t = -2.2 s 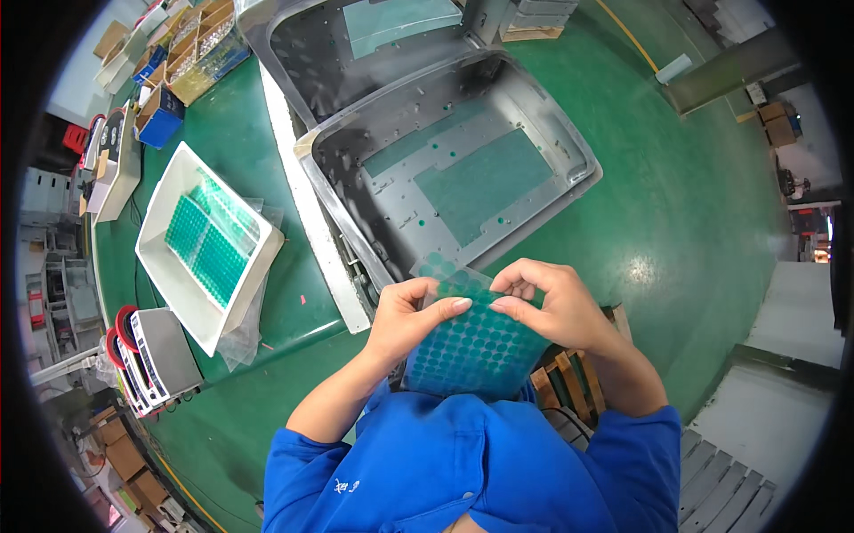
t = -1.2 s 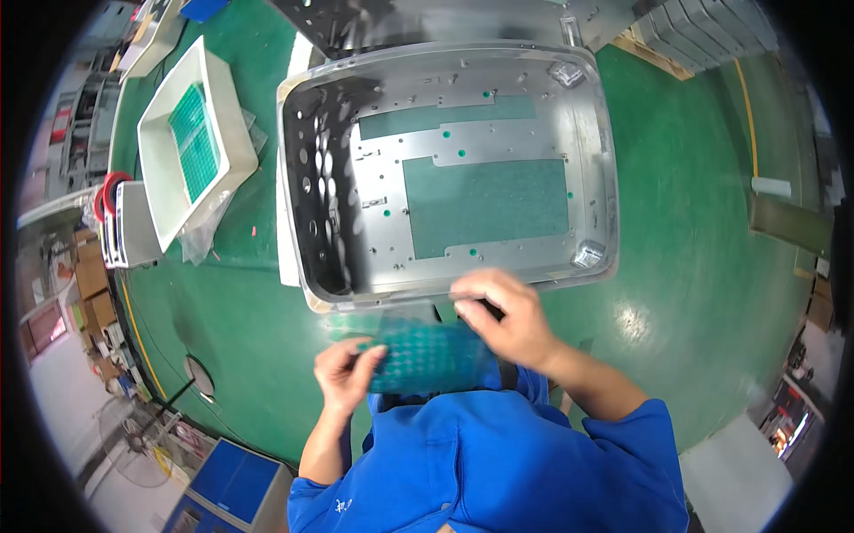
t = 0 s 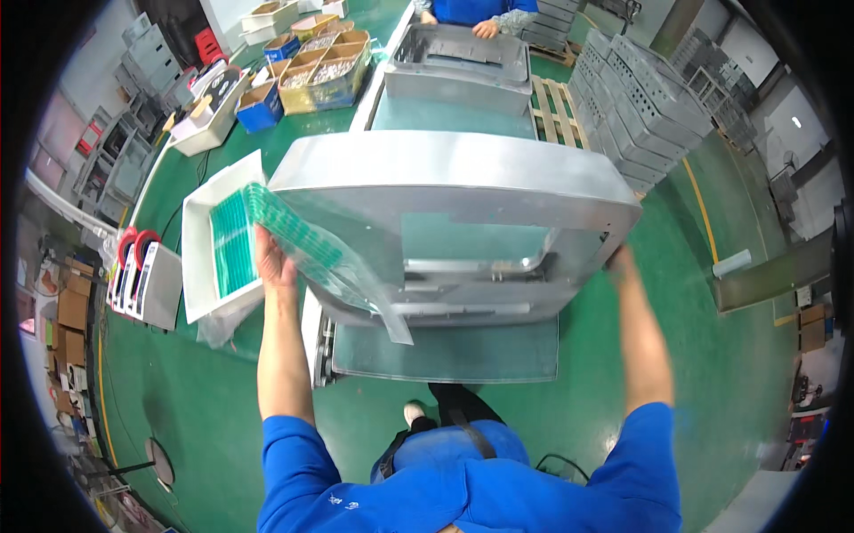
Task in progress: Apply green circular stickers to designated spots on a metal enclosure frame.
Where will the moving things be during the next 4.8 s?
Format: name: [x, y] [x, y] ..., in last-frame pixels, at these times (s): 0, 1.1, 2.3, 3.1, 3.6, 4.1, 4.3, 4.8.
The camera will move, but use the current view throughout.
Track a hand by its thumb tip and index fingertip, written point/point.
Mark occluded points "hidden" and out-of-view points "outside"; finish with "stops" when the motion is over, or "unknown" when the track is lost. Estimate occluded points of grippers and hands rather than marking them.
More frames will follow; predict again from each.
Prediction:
sheets of green dot stickers: [318, 253] [415, 282] [432, 277] [430, 275] [455, 275] [492, 291] stops
metal enclosure frame: [454, 233] [447, 286] stops
left hand: [257, 228]/[268, 211] [402, 266]/[392, 272] [411, 248]/[402, 260] [408, 246]/[406, 253] [435, 260]/[428, 263] [477, 259]/[466, 265] stops
right hand: [625, 211]/[611, 206] [433, 264]/[431, 252] [470, 210]/[469, 209] [465, 208]/[468, 205] [472, 250]/[467, 244] [557, 239]/[558, 238] [557, 249]/[557, 247] [555, 246]/[555, 247]

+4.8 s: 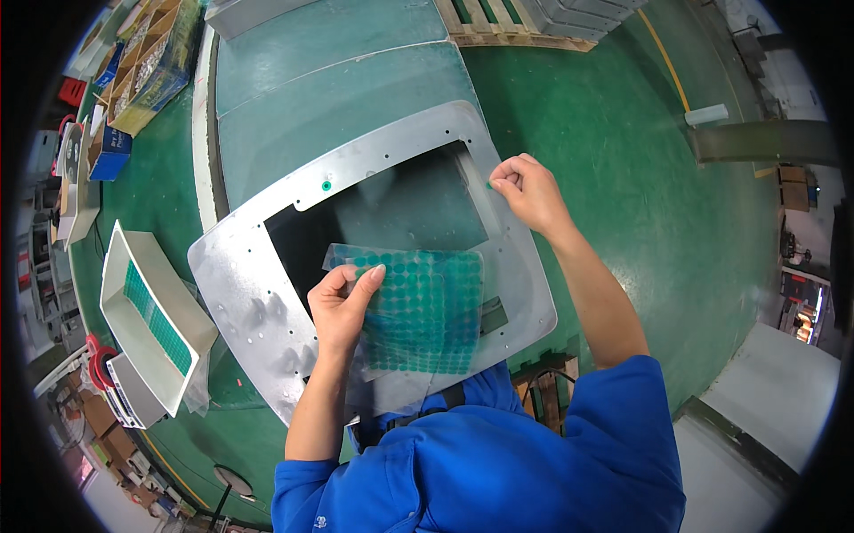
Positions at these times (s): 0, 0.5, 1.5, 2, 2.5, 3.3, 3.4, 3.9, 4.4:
sheets of green dot stickers: [416, 309] [407, 327] [385, 435] stops
green round sticker: hidden hidden [386, 358] [393, 284] [393, 282] [382, 307] stops
left hand: [378, 270]/[373, 278] [365, 299]/[359, 311] [347, 416]/[341, 431] [350, 412]/[346, 426] [349, 409]/[347, 420] [351, 415]/[342, 427] [354, 412]/[347, 422] [350, 407]/[341, 422] [348, 403]/[341, 419]
right hand: [497, 184]/[497, 183] [492, 178]/[496, 169] [391, 358]/[391, 354] [401, 283]/[401, 280] [401, 282]/[402, 276] [389, 399]/[385, 394] [393, 397]/[390, 394] [396, 398]/[388, 392] [391, 389]/[389, 387]

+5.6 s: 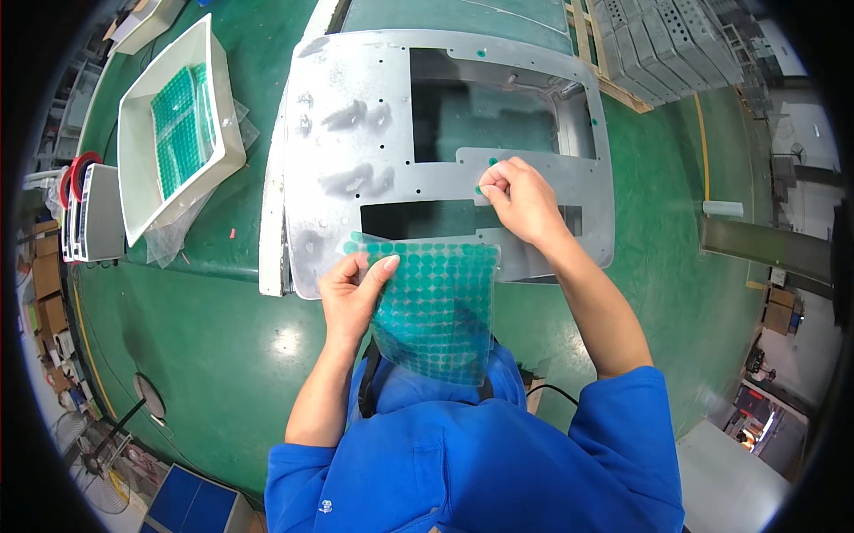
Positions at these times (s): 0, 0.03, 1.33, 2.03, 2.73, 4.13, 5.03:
sheets of green dot stickers: [431, 308] [431, 308] [454, 336] [456, 333] [396, 303] [374, 262] [329, 322]
green round sticker: hidden hidden hidden hidden [422, 223] [381, 102] [384, 100]
left hand: [392, 260]/[383, 273] [392, 260]/[383, 272] [421, 285]/[408, 297] [422, 281]/[403, 297] [344, 253]/[339, 252] [315, 225]/[315, 231] [264, 305]/[269, 324]
right hand: [488, 190]/[489, 188] [487, 190]/[488, 188] [540, 240]/[538, 239] [536, 240]/[538, 239] [443, 227]/[439, 216] [397, 104]/[402, 99] [423, 121]/[426, 113]

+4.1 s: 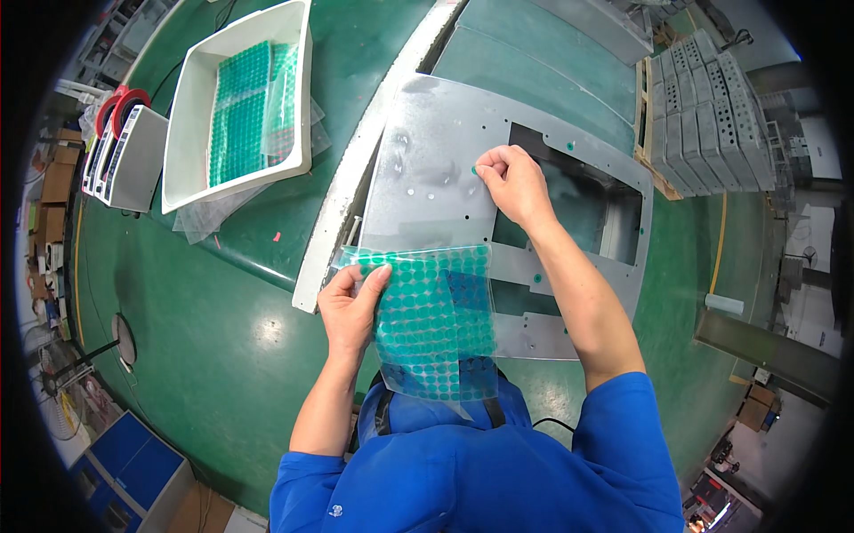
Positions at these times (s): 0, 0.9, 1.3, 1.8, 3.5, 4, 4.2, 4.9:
sheets of green dot stickers: [432, 320] [367, 357] [392, 325] [485, 116] [530, 396] [437, 403] [313, 354] [483, 338]
metal enclosure frame: [507, 220] [507, 220] [515, 220] [590, 146] [595, 102] stops
metal enclosure frame: hidden hidden hidden hidden [366, 513] [467, 522] [518, 453] [506, 222]
left hand: [384, 270]/[381, 275] [306, 325]/[305, 343] [347, 321]/[347, 324] [393, 49]/[379, 71] [564, 399]/[567, 393] [419, 392]/[419, 386] [271, 341]/[265, 334] [452, 307]/[410, 326]
right hand: [482, 170]/[487, 166] [508, 201]/[512, 194] [474, 313]/[486, 298] [667, 73]/[646, 67] [353, 520]/[355, 526] outside [480, 517]/[513, 505] [559, 318]/[573, 292]

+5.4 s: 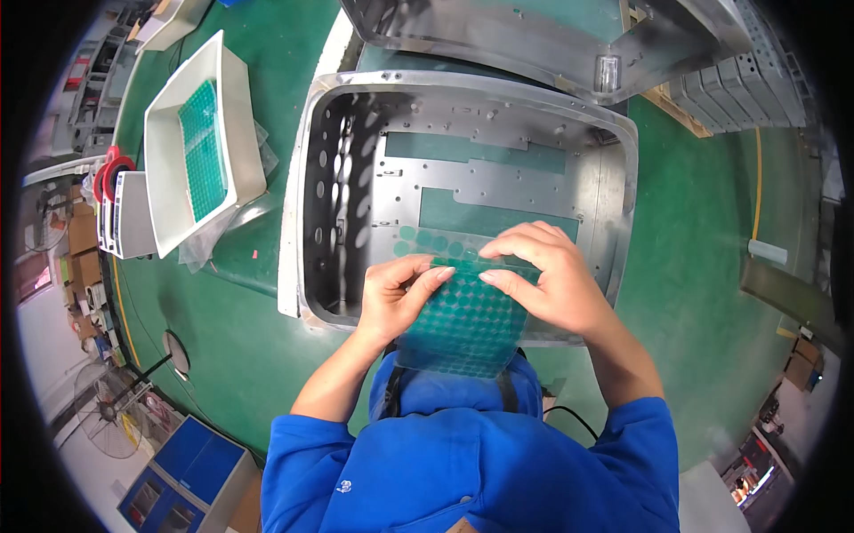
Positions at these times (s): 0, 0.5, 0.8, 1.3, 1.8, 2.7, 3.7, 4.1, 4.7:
sheets of green dot stickers: [462, 309] [453, 294] [451, 285] [443, 278] [444, 275] [441, 274] [417, 329] [428, 320] [432, 322]
green round sticker: hidden [456, 238] [516, 149] [524, 143] stops
green round sticker: hidden hidden hidden hidden hidden hidden [411, 285] [484, 173] [478, 172]
left hand: [445, 272]/[440, 276] [441, 254]/[434, 260] [422, 231]/[415, 248] [408, 224]/[402, 243] [408, 224]/[406, 238] [401, 225]/[395, 241] [404, 295]/[406, 294] [397, 283]/[400, 288] [399, 282]/[401, 288]
right hand: [492, 273]/[493, 258] [469, 247]/[470, 240] [513, 146]/[516, 144] [529, 143]/[530, 141] [528, 141]/[527, 140] [534, 172]/[526, 141] [425, 288]/[423, 282] [484, 172]/[486, 169] [484, 171]/[485, 172]

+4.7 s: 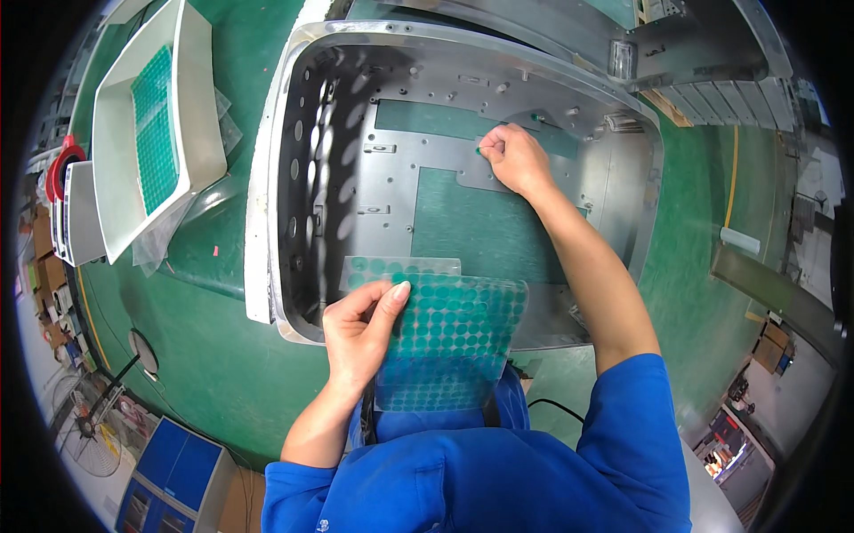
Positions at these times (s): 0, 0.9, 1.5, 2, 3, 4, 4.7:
sheets of green dot stickers: [446, 336] [447, 336] [448, 344] [457, 358] [464, 347] [468, 346] [453, 352]
green round sticker: hidden hidden hidden [449, 301] [490, 177] [488, 176] [491, 195]
left hand: [403, 289]/[403, 293] [402, 286]/[402, 294] [416, 301]/[418, 292] [430, 297]/[431, 291] [434, 297]/[434, 292] [434, 295]/[433, 290] [398, 320]/[394, 318]
right hand: [486, 151]/[487, 152] [483, 154]/[491, 140] [463, 302]/[459, 288] [466, 283]/[469, 278] [497, 177]/[496, 177] [496, 178]/[497, 175] [497, 292]/[485, 247]

